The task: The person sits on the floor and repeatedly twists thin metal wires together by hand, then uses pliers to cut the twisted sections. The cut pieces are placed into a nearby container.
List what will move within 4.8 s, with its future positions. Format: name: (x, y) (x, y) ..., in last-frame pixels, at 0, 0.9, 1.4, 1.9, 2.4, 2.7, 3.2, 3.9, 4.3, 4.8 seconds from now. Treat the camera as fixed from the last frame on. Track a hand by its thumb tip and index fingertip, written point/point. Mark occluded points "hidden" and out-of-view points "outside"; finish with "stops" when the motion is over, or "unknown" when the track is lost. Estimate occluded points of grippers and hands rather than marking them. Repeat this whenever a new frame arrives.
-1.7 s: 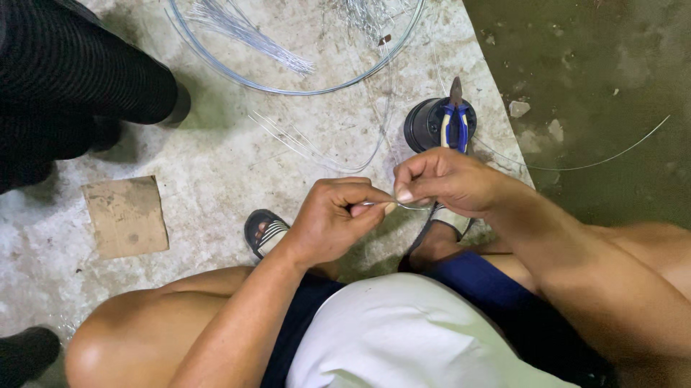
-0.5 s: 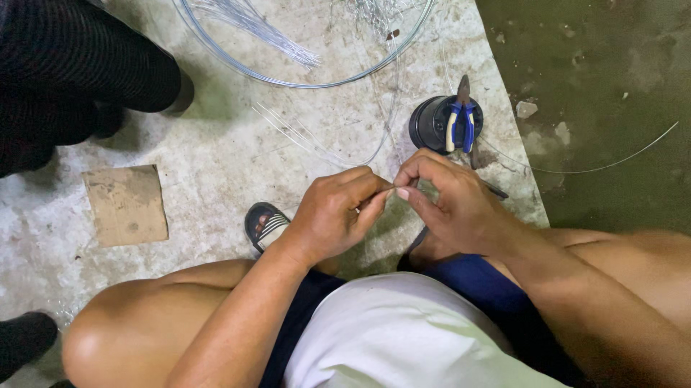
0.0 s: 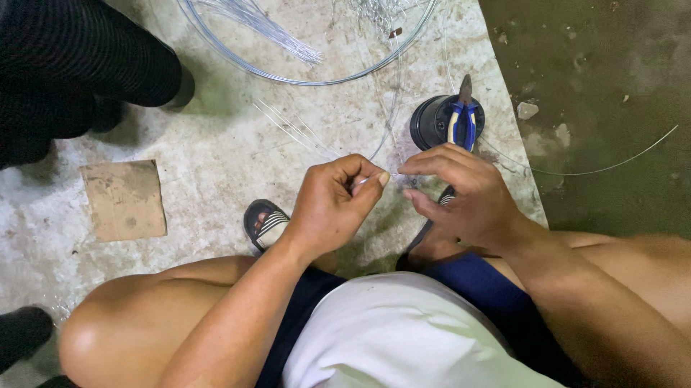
thin bent wire strands: (392, 177) (400, 189) (400, 184) (398, 182) (405, 197) (413, 218) (409, 208) (400, 163) (387, 159) (397, 117)
left hand: (385, 180)/(382, 189) (391, 198)/(387, 196) (387, 199)/(385, 193) (386, 195)/(388, 186) (391, 213)/(397, 200) (400, 230)/(394, 224) (400, 217)/(396, 211) (392, 188)/(382, 162) (385, 181)/(388, 176) (371, 172)/(370, 164)
right hand: (407, 195)/(408, 171) (407, 190)/(406, 191) (419, 176)/(406, 183) (403, 191)/(410, 177) (412, 205)/(413, 194) (420, 226)/(424, 223) (416, 214)/(415, 209) (415, 162)/(409, 162) (409, 154)/(400, 155) (441, 144)/(469, 114)

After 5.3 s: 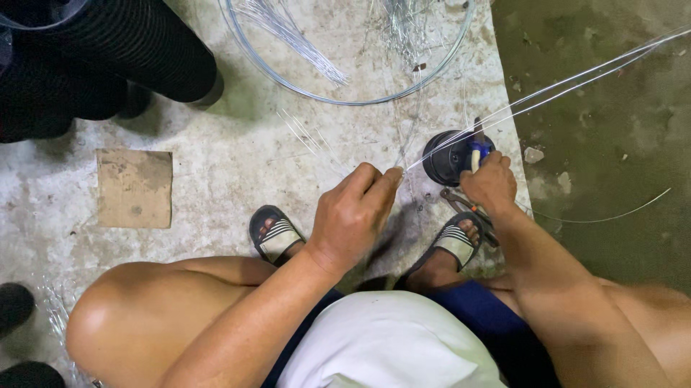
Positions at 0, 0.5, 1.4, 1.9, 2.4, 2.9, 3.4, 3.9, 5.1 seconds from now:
blue and white handled pliers: (478, 149) (428, 182) (421, 197) (418, 195) (418, 196) (418, 199) (417, 199) (420, 202) (427, 203)
thin bent wire strands: (453, 138) (418, 132) (411, 135) (411, 135) (416, 134) (416, 134) (414, 131) (417, 134) (412, 139)
left hand: (395, 188)/(398, 171) (377, 181)/(382, 157) (384, 176)/(381, 161) (380, 172)/(378, 165) (379, 169)/(379, 170) (379, 170)/(388, 175) (375, 169)/(385, 176) (375, 172)/(384, 178) (377, 177)/(390, 186)
right hand: (469, 172)/(491, 159) (428, 200)/(422, 198) (418, 216)/(418, 209) (418, 218)/(414, 208) (416, 219)/(407, 206) (415, 217)/(411, 207) (412, 221)/(401, 209) (413, 221)/(408, 209) (417, 218)/(414, 210)

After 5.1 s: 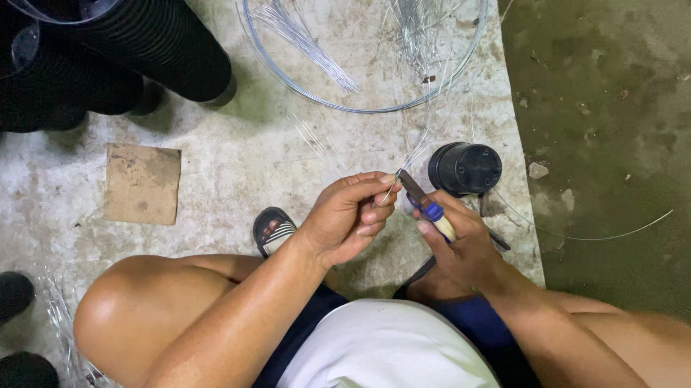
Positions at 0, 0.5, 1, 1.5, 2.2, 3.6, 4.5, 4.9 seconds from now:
blue and white handled pliers: (430, 208) (430, 210) (435, 203) (487, 161) (483, 165) stops
thin bent wire strands: (419, 145) (422, 145) (422, 143) (418, 142) (441, 161) (438, 175) (439, 121) hidden
left hand: (383, 181)/(394, 190) (384, 182)/(394, 190) (386, 181)/(398, 188) (395, 181)/(408, 173) (408, 194)/(415, 186) (415, 215)/(424, 222) (388, 168)/(373, 140) (346, 127)/(329, 100)
right hand: (419, 224)/(416, 215) (418, 227)/(413, 221) (428, 214)/(424, 203) (476, 175)/(490, 172) (463, 163)/(445, 153) (428, 187)/(424, 190) (435, 123)/(441, 128) (434, 85)/(431, 85)

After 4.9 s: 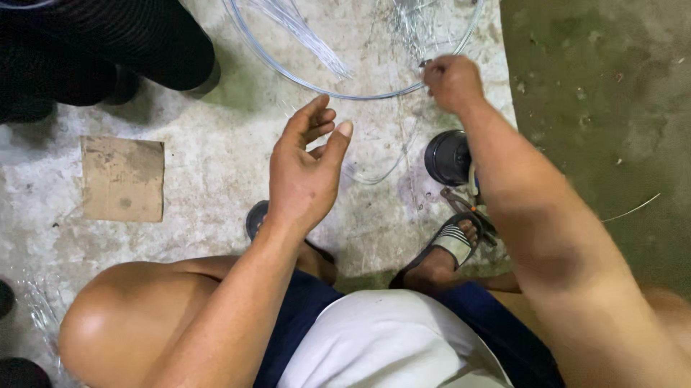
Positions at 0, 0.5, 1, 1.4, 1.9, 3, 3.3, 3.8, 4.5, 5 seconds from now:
thin bent wire strands: hidden (377, 182) (377, 182) (385, 189) (399, 170) (468, 230) (387, 214) (404, 225) (379, 202) (444, 194)
left hand: (348, 132)/(327, 102) (354, 135)/(343, 107) (350, 136)/(340, 110) (360, 142)/(351, 118) (376, 164)/(376, 167) (382, 187)/(393, 180) (289, 129)/(297, 112) (317, 134)/(330, 118) (359, 154)/(369, 145) (429, 211)/(438, 200)
right hand: (432, 77)/(429, 77) (379, 184)/(379, 181) (387, 191)/(388, 191) (394, 187)/(391, 185) (408, 168)/(410, 165) (527, 161)/(563, 127) (503, 168)/(507, 140) (434, 205)/(431, 180) (397, 221)/(389, 201) (451, 198)/(457, 188)

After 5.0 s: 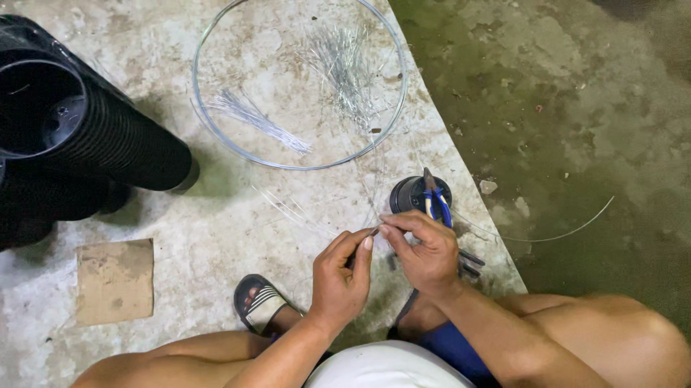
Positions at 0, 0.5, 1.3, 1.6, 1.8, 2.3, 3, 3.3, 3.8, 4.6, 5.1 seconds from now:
thin bent wire strands: (378, 225) (374, 229) (327, 264) (329, 265) (330, 265) (328, 269) (356, 252) (371, 246) (373, 252) (369, 249) (363, 244)
left hand: (368, 241)/(374, 231) (368, 239)/(375, 233) (302, 195)/(315, 195) (296, 193)/(307, 193) (286, 190)/(296, 190) (235, 175)/(246, 175) (235, 180)/(209, 174) (348, 237)/(340, 226) (369, 255)/(372, 253) (362, 248)/(363, 246) (359, 256)/(357, 255)
right hand: (385, 227)/(386, 218) (378, 228)/(381, 220) (341, 272)/(334, 263) (339, 268)/(337, 272) (343, 272)/(343, 277) (358, 282)/(357, 289) (366, 263)/(367, 267) (375, 250)/(377, 252) (378, 260)/(381, 258) (380, 254)/(377, 257) (374, 259)/(372, 257)

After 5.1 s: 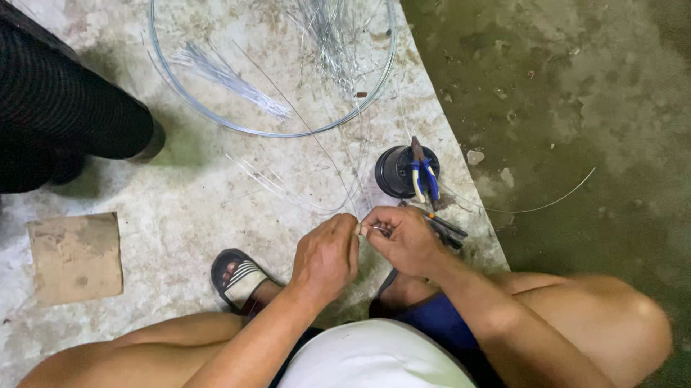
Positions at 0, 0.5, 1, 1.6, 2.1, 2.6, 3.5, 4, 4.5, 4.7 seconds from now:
thin bent wire strands: (357, 221) (359, 229) (369, 227) (367, 238) (373, 239) (373, 247) (376, 230) (392, 242) (285, 162) (257, 146)
left hand: (354, 234)/(352, 233) (359, 231)/(352, 243) (363, 248)/(361, 238) (365, 238)/(360, 251) (366, 250)/(363, 243) (368, 247)/(366, 259) (360, 239)/(365, 224) (377, 248)/(384, 242) (297, 184)/(305, 171) (266, 172)/(279, 165)
right hand: (369, 235)/(367, 233) (372, 243)/(372, 232) (387, 234)/(385, 243) (377, 252)/(376, 239) (386, 239)/(385, 246) (379, 256)/(380, 248) (392, 224)/(393, 231) (411, 227)/(417, 239) (371, 219)/(365, 219) (353, 230)/(350, 233)

